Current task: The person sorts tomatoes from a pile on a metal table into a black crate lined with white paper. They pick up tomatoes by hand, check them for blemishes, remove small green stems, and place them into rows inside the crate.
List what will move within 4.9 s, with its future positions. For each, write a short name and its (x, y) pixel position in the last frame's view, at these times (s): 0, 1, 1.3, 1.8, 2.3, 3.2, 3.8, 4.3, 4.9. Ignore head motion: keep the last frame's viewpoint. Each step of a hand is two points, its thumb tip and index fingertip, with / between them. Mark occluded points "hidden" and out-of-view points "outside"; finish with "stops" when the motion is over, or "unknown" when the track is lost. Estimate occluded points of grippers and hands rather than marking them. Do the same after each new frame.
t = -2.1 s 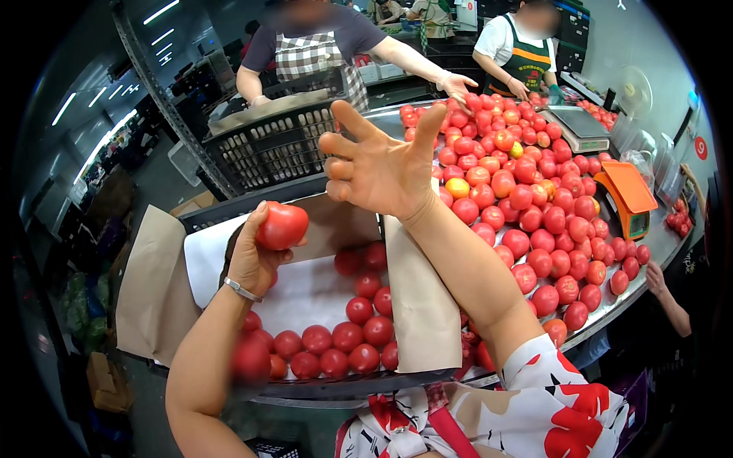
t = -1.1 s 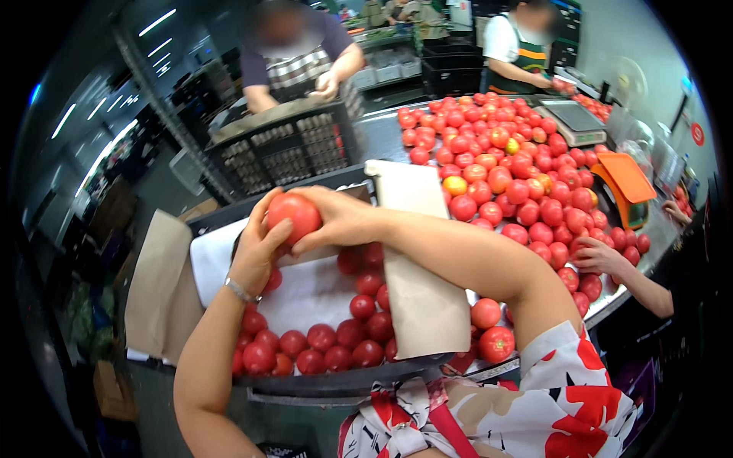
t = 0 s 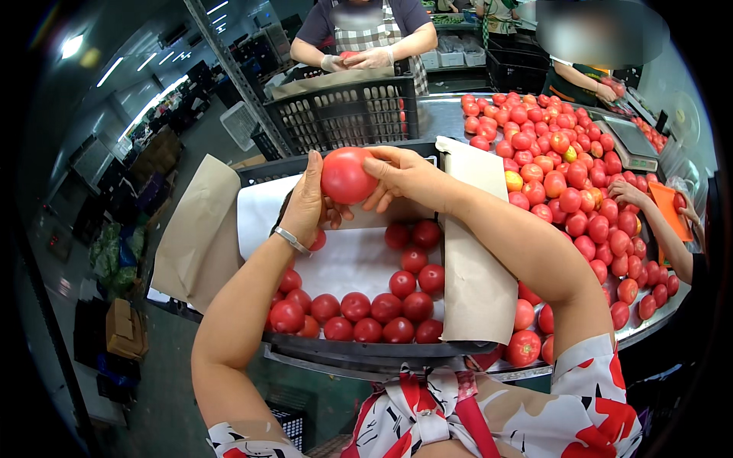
large red tomato: (349, 175) (354, 173) (355, 176) (365, 183) (361, 190) (360, 186) (361, 189) (212, 296) (212, 413)
left hand: (308, 151)/(346, 176) (340, 169)/(336, 157) (339, 167)/(337, 163) (349, 177)/(350, 171) (357, 181)/(358, 166) (334, 167)/(351, 162) (349, 169)/(355, 158) (181, 292)/(203, 267) (187, 420)/(196, 397)
right hand: (365, 159)/(355, 159) (369, 160)/(364, 150) (369, 163)/(363, 153) (373, 156)/(368, 158) (368, 166)/(362, 161) (361, 213)/(355, 158) (360, 167)/(348, 159) (368, 193)/(373, 196) (382, 219)/(388, 218)

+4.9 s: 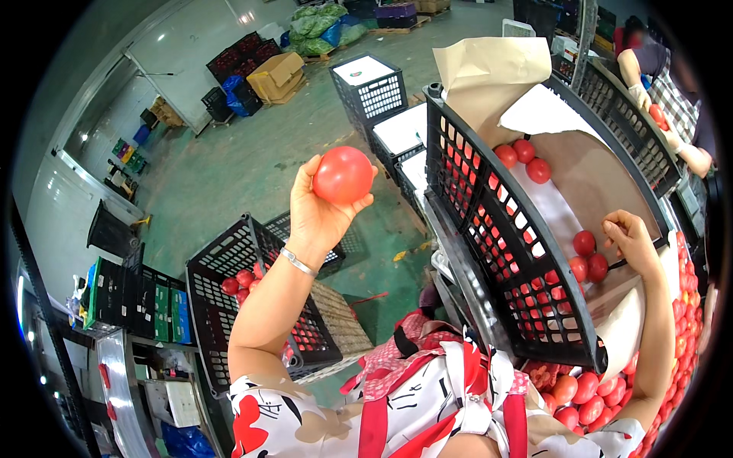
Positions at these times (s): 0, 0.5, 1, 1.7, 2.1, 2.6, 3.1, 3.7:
large red tomato: (342, 175) (422, 160) (661, 327) hidden hidden hidden hidden hidden
red tomato: (538, 171) (538, 171) (538, 171) (538, 171) (533, 186) (527, 202) (566, 198) (596, 170)
left hand: (314, 156)/(345, 151) (402, 113)/(437, 131) (657, 236)/(647, 258) (561, 174)/(550, 171) (527, 190)/(542, 176) (514, 212)/(536, 200) (575, 183)/(565, 209) (492, 259)/(515, 263)
right hand: (605, 223)/(604, 227) (604, 204)/(607, 175) (638, 330)/(678, 320) unknown

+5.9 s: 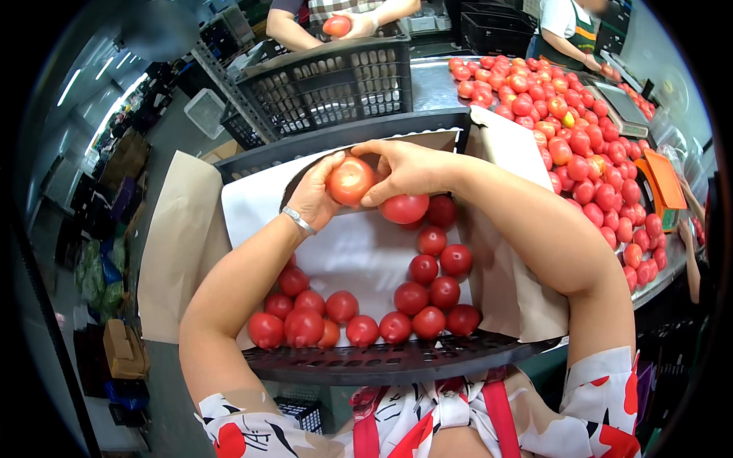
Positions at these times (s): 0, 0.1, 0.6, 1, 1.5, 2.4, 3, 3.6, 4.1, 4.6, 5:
red tomato: (404, 205) (409, 202) (579, 164) hidden hidden hidden hidden hidden hidden hidden hidden
orange-red tomato: (350, 181) (356, 178) (380, 192) (402, 193) (337, 212) (336, 200) (335, 188) (215, 406) outside hidden hidden
left hand: (340, 150)/(356, 152) (343, 149)/(360, 150) (363, 178)/(370, 166) (387, 186)/(398, 161) (342, 195)/(326, 165) (333, 196)/(337, 177) (315, 183)/(311, 152) (207, 394)/(186, 354) outside (222, 413)/(224, 390) (323, 263)/(314, 245)
right hand: (373, 203)/(360, 152) (376, 201)/(364, 151) (599, 153)/(590, 152) (637, 170)/(631, 167) (351, 237)/(317, 183) (332, 234)/(326, 174) (322, 229)/(319, 149) (355, 273)/(315, 254) (371, 302)/(336, 298) (367, 308)/(348, 294) (339, 243)/(332, 227)

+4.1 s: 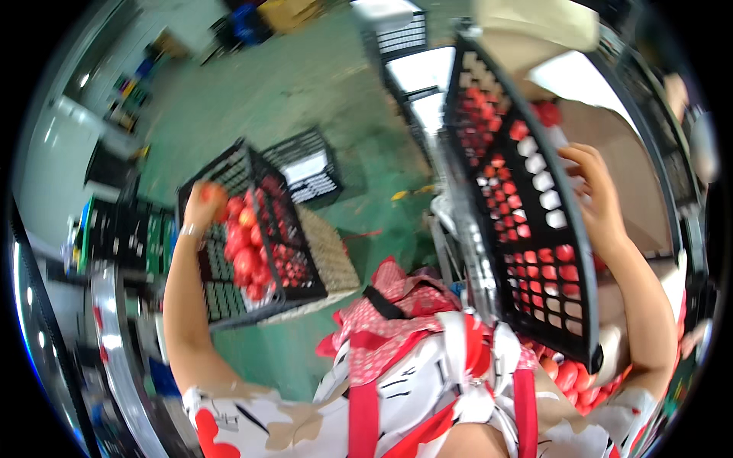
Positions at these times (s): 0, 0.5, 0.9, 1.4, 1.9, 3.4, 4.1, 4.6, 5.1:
red tomato: hidden (589, 121) (589, 121) (556, 116) (538, 114) (631, 169) (660, 176) (659, 177) (677, 170)
red tomato: (537, 239) (537, 239) (537, 239) (537, 239) (537, 239) (537, 239) (537, 238) (568, 229) (650, 196)
left hand: (218, 198)/(211, 185) (406, 52)/(412, 59) (564, 138)/(565, 129) (510, 115)/(528, 112) (522, 127)/(541, 107) (595, 176)/(584, 188) (500, 234)/(525, 243) (535, 232)/(558, 227) (635, 194)/(628, 186)
right hand: (560, 186)/(559, 151) (545, 185)/(547, 166) (587, 148)/(590, 141) (583, 156)/(586, 154) (592, 168)/(595, 168) (602, 167)/(617, 165) (637, 150)/(629, 157) (644, 146)/(634, 153) (680, 159)/(654, 146)

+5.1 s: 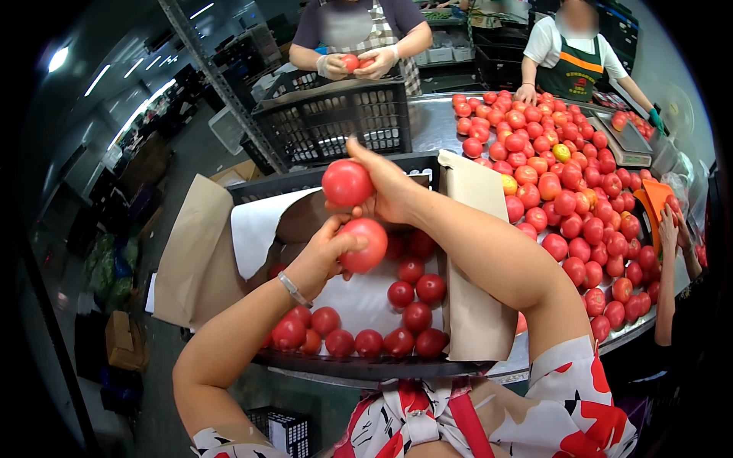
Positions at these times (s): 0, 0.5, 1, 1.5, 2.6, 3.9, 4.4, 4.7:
red tomato: (347, 183) (436, 150) (570, 211) hidden hidden hidden hidden hidden
red tomato: (361, 245) (381, 235) (376, 237) (385, 242) hidden hidden hidden hidden
left hand: (363, 238)/(363, 222) (346, 197)/(384, 234) (344, 200)/(382, 233) (351, 199)/(397, 220) (329, 181)/(309, 159) (337, 185)/(281, 141) (336, 201)/(315, 143) (325, 198)/(318, 181)
right hand: (351, 139)/(333, 173) (461, 116)/(420, 139) (584, 198)/(560, 191) (387, 266)/(370, 196) (395, 109)/(401, 100) (299, 247)/(303, 234) (347, 286)/(340, 244) (355, 293)/(358, 269)

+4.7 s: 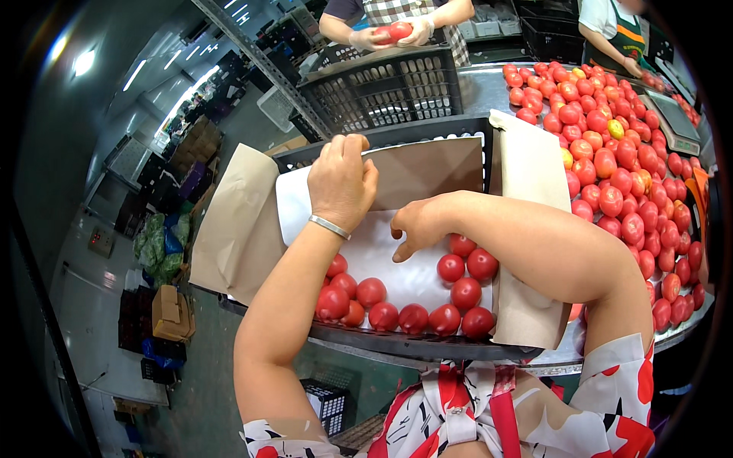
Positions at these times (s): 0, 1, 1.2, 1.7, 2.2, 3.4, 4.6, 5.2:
left hand: (371, 164)/(362, 146) (353, 136)/(354, 179) (350, 135)/(362, 175) (363, 141)/(348, 152) (361, 144)/(347, 146) (342, 130)/(359, 140) (370, 139)/(376, 158) (341, 140)/(386, 159)
right hand: (400, 264)/(406, 239) (364, 190)/(357, 188) (357, 188)/(353, 186) (346, 194)/(350, 190) (344, 193)/(344, 186) (339, 186)/(350, 185) (333, 202)/(357, 210) (338, 197)/(361, 203)

